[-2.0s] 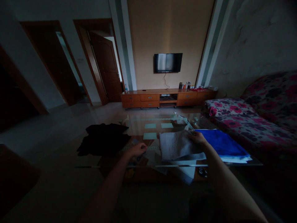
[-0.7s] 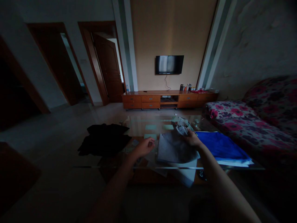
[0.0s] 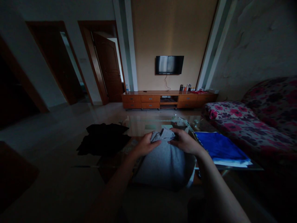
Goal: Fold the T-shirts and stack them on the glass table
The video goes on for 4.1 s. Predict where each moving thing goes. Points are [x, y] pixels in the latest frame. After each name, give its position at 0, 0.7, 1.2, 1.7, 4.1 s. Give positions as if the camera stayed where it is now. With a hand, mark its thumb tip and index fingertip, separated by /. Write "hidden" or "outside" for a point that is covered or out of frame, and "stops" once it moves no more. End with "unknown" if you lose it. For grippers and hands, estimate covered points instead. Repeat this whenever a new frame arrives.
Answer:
grey T-shirt: [164, 161] [159, 162] [159, 163] [159, 163] [156, 143]
left hand: [161, 142]/[160, 137] [159, 145]/[161, 140] [160, 148]/[160, 143] [161, 147]/[161, 141] [141, 135]/[139, 131]
right hand: [170, 142]/[167, 137] [164, 146]/[163, 139] [164, 146]/[161, 142] [163, 144]/[159, 140] [173, 127]/[175, 122]

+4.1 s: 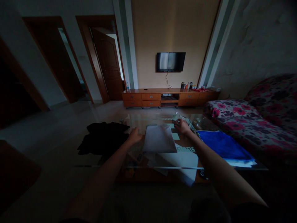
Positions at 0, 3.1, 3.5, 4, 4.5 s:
grey T-shirt: [159, 139] [159, 139] [159, 149] [158, 150] [161, 153]
left hand: [142, 134]/[141, 130] [145, 153]/[143, 151] [156, 155]/[155, 145] [157, 158]/[155, 147] [153, 151]/[151, 143]
right hand: [175, 126]/[177, 121] [173, 151]/[176, 150] [158, 154]/[159, 146] [158, 155]/[161, 145] [162, 152]/[164, 144]

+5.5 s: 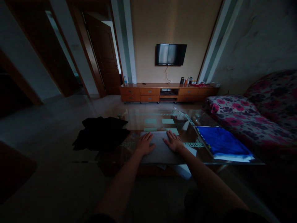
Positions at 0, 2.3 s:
left hand: [154, 145]/[153, 135] [161, 153]/[159, 144]

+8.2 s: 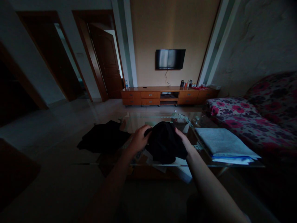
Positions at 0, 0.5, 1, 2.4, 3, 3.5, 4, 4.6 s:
black T-shirt with chest pattern: [164, 142] [149, 143] [149, 145] [153, 149] [151, 151] [153, 146] [149, 150] [153, 162]
left hand: [152, 131]/[154, 131] [145, 127]/[146, 126] [144, 126]/[144, 127] [133, 141]/[138, 136] [107, 116]/[114, 116] [85, 97]/[90, 102] [83, 95]/[88, 104] [49, 104]/[60, 103]

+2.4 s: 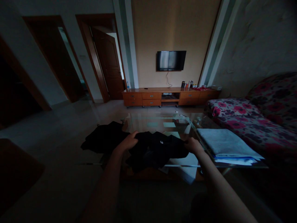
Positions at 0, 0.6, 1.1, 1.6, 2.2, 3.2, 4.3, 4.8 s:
black T-shirt with chest pattern: [155, 149] [155, 150] [157, 145] [153, 149] [160, 158] [155, 136] [157, 151] [157, 151]
left hand: [136, 141]/[141, 137] [111, 117]/[118, 116] [92, 99]/[96, 103] [90, 97]/[94, 105] [61, 105]/[70, 105] [130, 105]/[129, 101] [143, 151]/[143, 143] [133, 141]/[132, 138]
right hand: [185, 146]/[183, 146] [197, 120]/[192, 118] [211, 89]/[206, 86] [210, 86]/[211, 93] [250, 94]/[243, 97] unknown

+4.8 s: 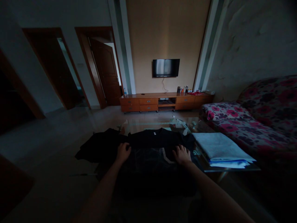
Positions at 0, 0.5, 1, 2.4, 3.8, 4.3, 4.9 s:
left hand: [130, 148]/[129, 146] [120, 145]/[115, 142] [117, 145]/[117, 140] [143, 160]/[148, 148] [123, 160]/[128, 150] [137, 152]/[137, 145] [139, 154]/[139, 146]

